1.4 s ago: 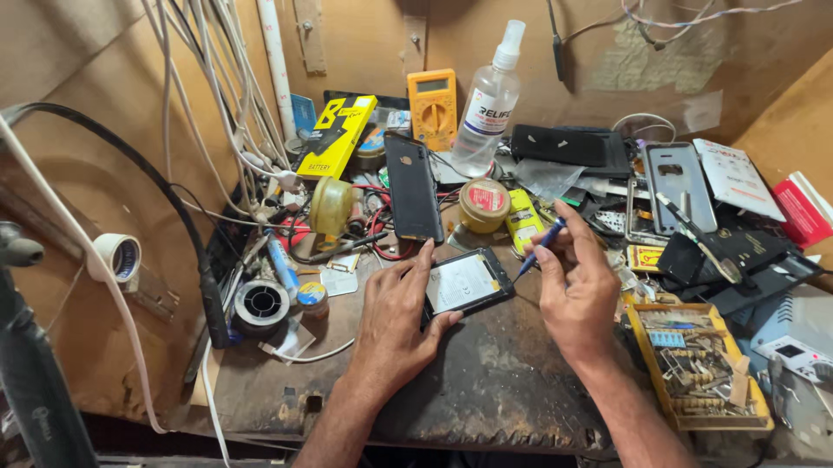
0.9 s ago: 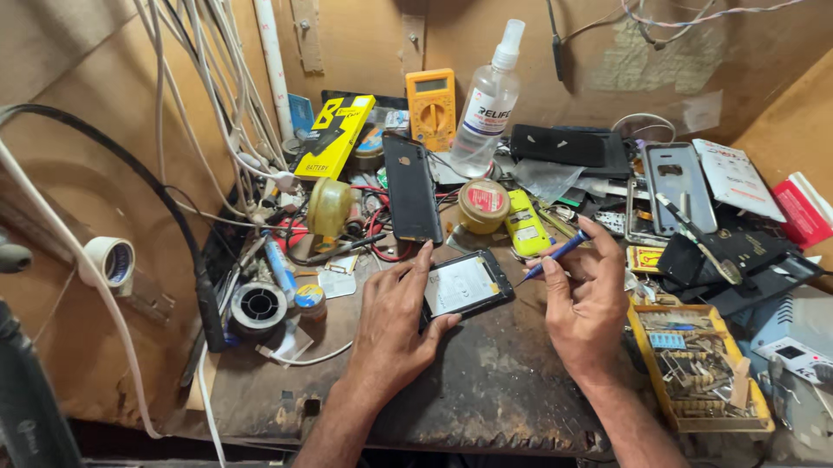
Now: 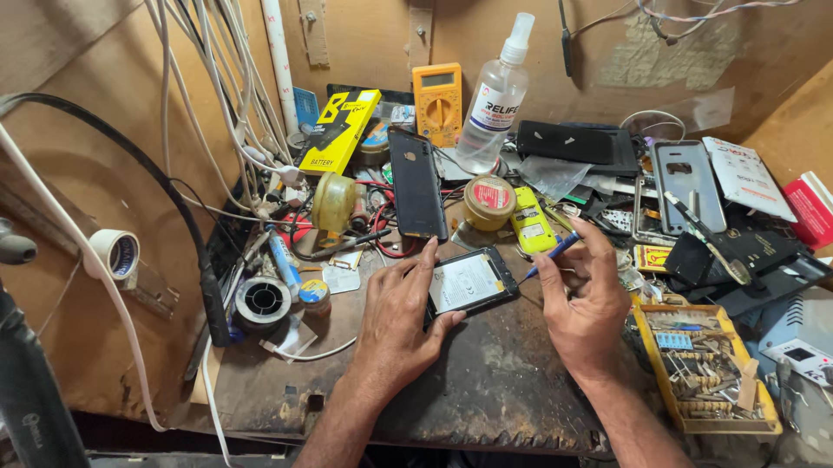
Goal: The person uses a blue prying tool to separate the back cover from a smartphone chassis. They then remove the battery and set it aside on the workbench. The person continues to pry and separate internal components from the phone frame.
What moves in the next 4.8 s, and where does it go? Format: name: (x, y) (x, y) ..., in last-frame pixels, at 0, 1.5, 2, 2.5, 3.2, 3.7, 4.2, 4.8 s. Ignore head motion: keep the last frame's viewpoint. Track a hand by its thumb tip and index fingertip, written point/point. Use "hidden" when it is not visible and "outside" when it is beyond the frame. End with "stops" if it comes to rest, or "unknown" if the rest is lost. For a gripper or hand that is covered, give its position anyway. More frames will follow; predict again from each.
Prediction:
blue precision screwdriver: (549, 256) (540, 241) (532, 239) (535, 240) (536, 241) (534, 244) (532, 234) (536, 239)
right hand: (541, 259)/(574, 220) (534, 245)/(561, 203) (510, 246)/(540, 201) (513, 251)/(546, 204) (523, 245)/(549, 204) (537, 229)/(551, 197) (532, 231)/(543, 194) (534, 236)/(549, 194)

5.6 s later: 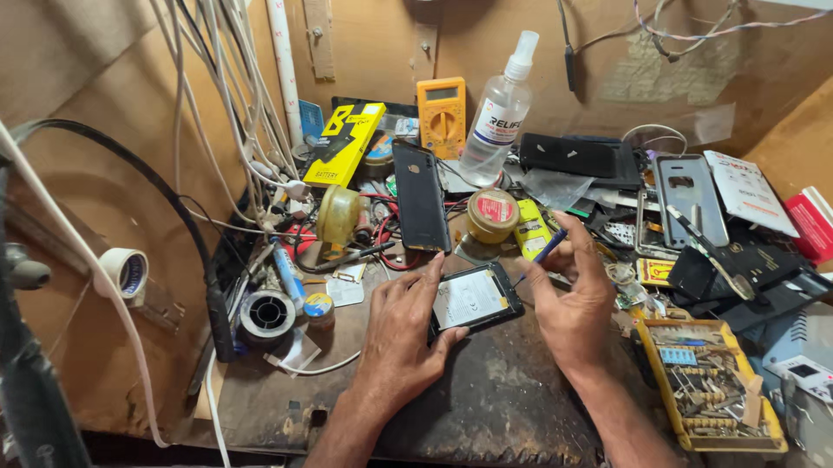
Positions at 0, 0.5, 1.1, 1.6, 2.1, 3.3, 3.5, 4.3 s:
blue precision screwdriver: (543, 254) (545, 234) (525, 232) (517, 230) (520, 229) (530, 228) (519, 229) (539, 239)
right hand: (523, 268)/(558, 217) (533, 239)/(575, 193) (513, 240)/(547, 193) (497, 238)/(530, 194) (497, 242)/(536, 192) (523, 234)/(546, 198) (505, 238)/(523, 212) (532, 239)/(564, 208)

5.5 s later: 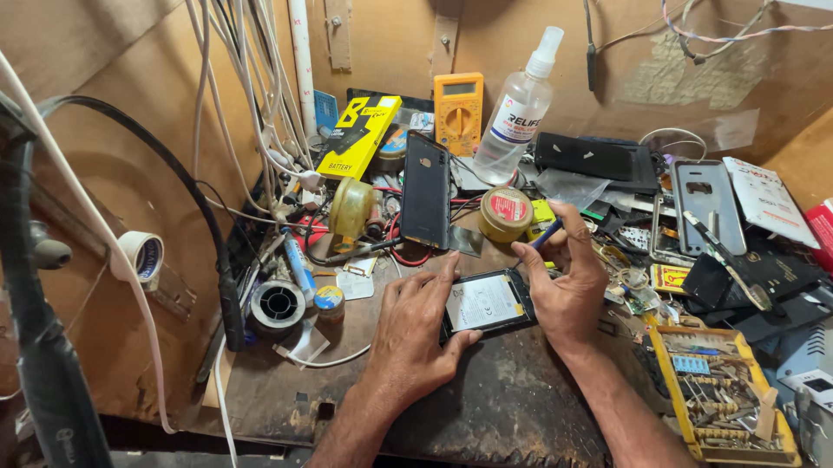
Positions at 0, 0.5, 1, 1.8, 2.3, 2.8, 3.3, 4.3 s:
blue precision screwdriver: (541, 239) (543, 240) (546, 242) (542, 244) (539, 239) (543, 239) (569, 250) (573, 254)
right hand: (518, 248)/(554, 202) (521, 253)/(553, 204) (537, 236)/(560, 202) (539, 230)/(557, 195) (535, 235)/(555, 198) (541, 235)/(560, 192) (561, 253)/(602, 209) (560, 261)/(602, 217)

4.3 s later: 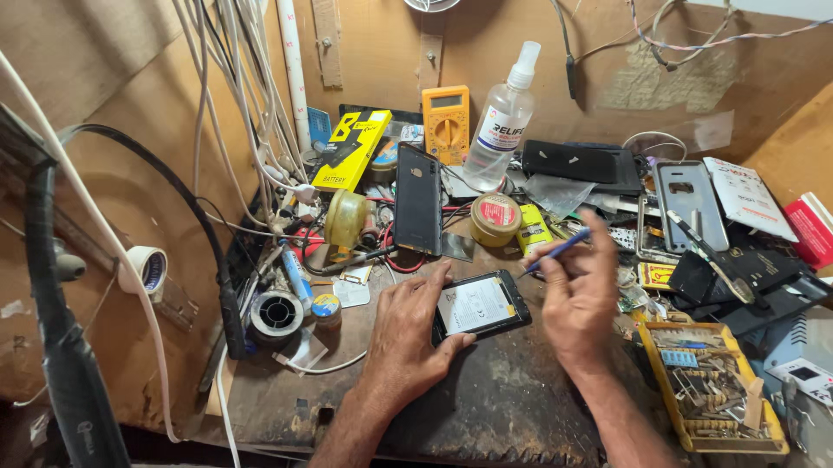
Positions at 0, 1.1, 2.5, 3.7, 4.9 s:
blue precision screwdriver: (556, 251) (593, 312) (534, 305) stops
left hand: (468, 344)/(446, 262) (488, 336)/(455, 278) (479, 329)/(471, 282) (482, 329)/(482, 283) (484, 327)/(487, 276)
right hand: (545, 259)/(580, 215) (582, 308)/(582, 299) (526, 307)/(525, 294) (526, 302)/(526, 288) (525, 300)/(525, 286)

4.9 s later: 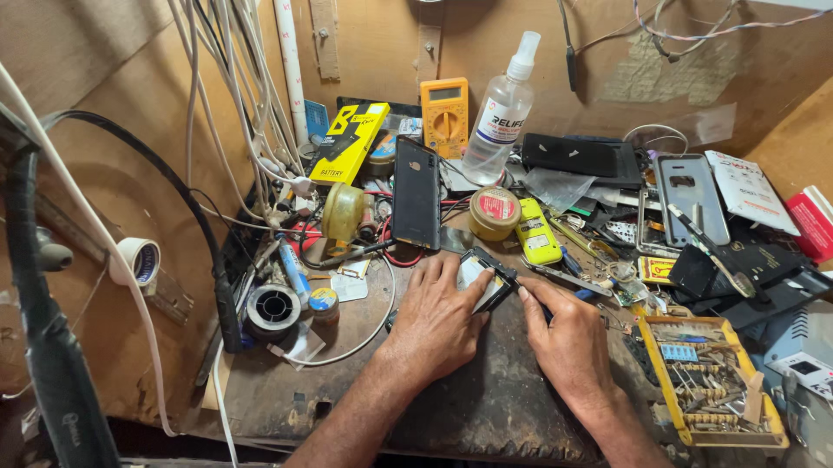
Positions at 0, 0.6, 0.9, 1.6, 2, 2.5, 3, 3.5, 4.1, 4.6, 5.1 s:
blue precision screwdriver: (534, 298) (547, 300) (534, 268) (502, 266) (497, 266) (507, 262) (506, 258) (505, 257) (503, 252) (505, 247) (500, 242)
right hand: (524, 293)/(523, 280) (534, 295)/(538, 282) (511, 279)/(525, 253) (499, 272)/(499, 261) (501, 275)/(497, 259) (501, 270)/(502, 263) (500, 265)/(504, 260) (499, 266)/(506, 261) (501, 262)/(505, 256) (501, 259)/(506, 251) (501, 254)/(505, 247)

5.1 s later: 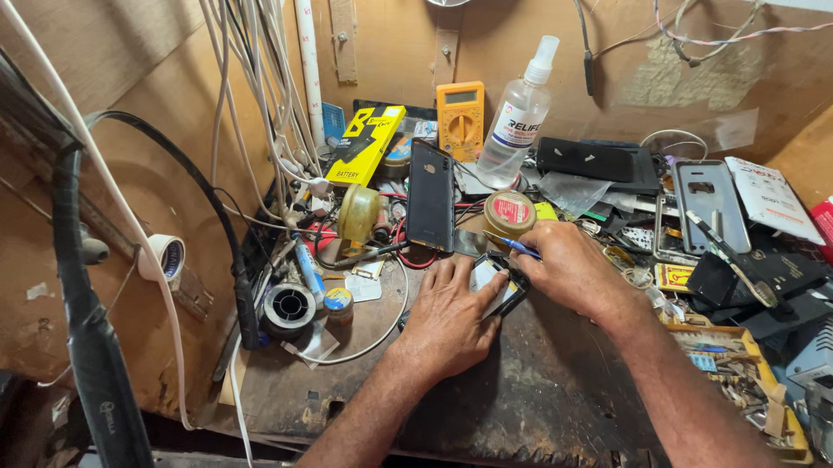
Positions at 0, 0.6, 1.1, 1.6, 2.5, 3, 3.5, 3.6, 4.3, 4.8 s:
blue precision screwdriver: (517, 246) (521, 254) (523, 264) (528, 256) (555, 258) (578, 288) (562, 250) (575, 226) (529, 217) (519, 216)
right hand: (517, 258)/(521, 251) (517, 265)/(523, 257) (516, 272)/(520, 262) (518, 267)/(524, 258) (542, 261)/(547, 263) (572, 272)/(558, 244) (559, 244)/(553, 219) (551, 235)/(545, 219) (516, 223)/(545, 179) (504, 224)/(529, 182)

